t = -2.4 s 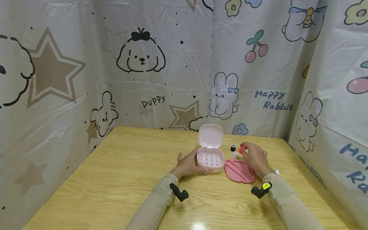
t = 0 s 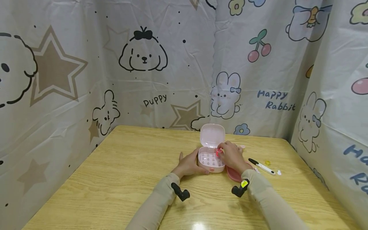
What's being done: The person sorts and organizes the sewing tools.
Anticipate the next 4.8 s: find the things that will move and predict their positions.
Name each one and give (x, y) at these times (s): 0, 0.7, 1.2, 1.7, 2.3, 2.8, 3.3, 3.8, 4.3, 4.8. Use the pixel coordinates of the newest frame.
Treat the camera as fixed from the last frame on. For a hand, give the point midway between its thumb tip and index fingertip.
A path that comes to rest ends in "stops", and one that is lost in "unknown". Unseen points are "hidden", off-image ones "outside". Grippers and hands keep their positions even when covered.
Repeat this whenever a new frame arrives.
right hand: (217, 150) (216, 151) (216, 152) (216, 153) (216, 147) (222, 146) (233, 142) (240, 143) (236, 146) (233, 152)

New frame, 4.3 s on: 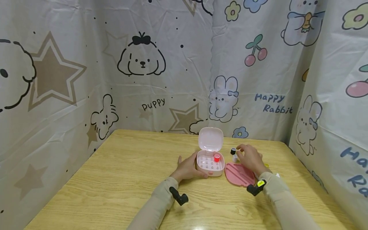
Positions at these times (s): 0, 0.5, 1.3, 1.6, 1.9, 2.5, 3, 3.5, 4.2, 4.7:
white thread spool: (235, 158) (236, 157) (236, 157) (236, 157) (236, 156) (235, 154) (235, 153) (234, 151) (229, 150) (222, 149)
right hand: (234, 149) (231, 155) (231, 156) (232, 156) (232, 156) (231, 153) (230, 152) (230, 151) (224, 149) (218, 148)

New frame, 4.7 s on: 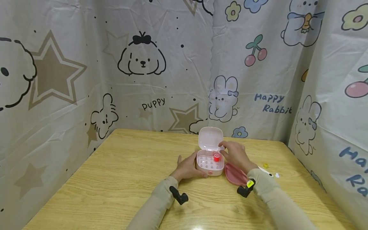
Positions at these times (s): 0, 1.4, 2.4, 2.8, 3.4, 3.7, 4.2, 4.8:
white thread spool: (221, 148) (211, 152) stops
right hand: (218, 148) (208, 152) (208, 154) stops

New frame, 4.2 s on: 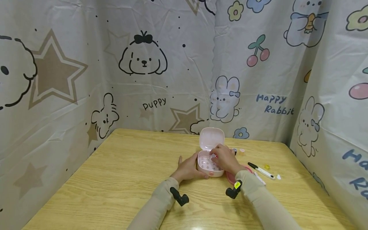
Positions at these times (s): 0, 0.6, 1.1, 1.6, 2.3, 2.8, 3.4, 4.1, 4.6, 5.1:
right hand: (209, 156) (209, 156) (210, 157) (210, 156) (215, 152) (225, 146) (230, 143) (231, 145) (231, 146) (236, 147)

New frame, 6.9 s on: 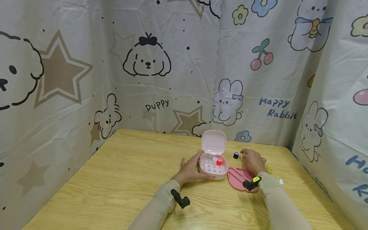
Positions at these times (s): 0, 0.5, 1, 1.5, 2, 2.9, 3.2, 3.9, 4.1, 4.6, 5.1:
peach thread spool: (243, 155) (245, 154) (246, 150) (243, 146) (239, 143) (223, 144) (217, 146) (210, 153) (210, 155) (210, 157) (210, 159)
right hand: (239, 153) (241, 152) (242, 148) (239, 145) (235, 142) (220, 143) (214, 146) (207, 153) (207, 154) (207, 157) (207, 158)

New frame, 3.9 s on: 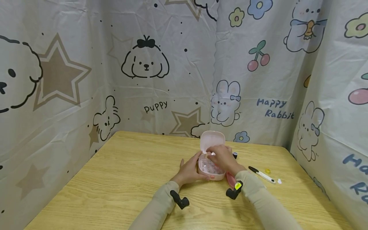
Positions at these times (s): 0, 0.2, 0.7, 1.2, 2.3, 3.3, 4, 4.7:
peach thread spool: (209, 154) (208, 155) (208, 158) (208, 159) stops
right hand: (206, 153) (206, 155) (206, 157) (206, 158) (206, 159) (208, 158) (214, 151) (225, 147)

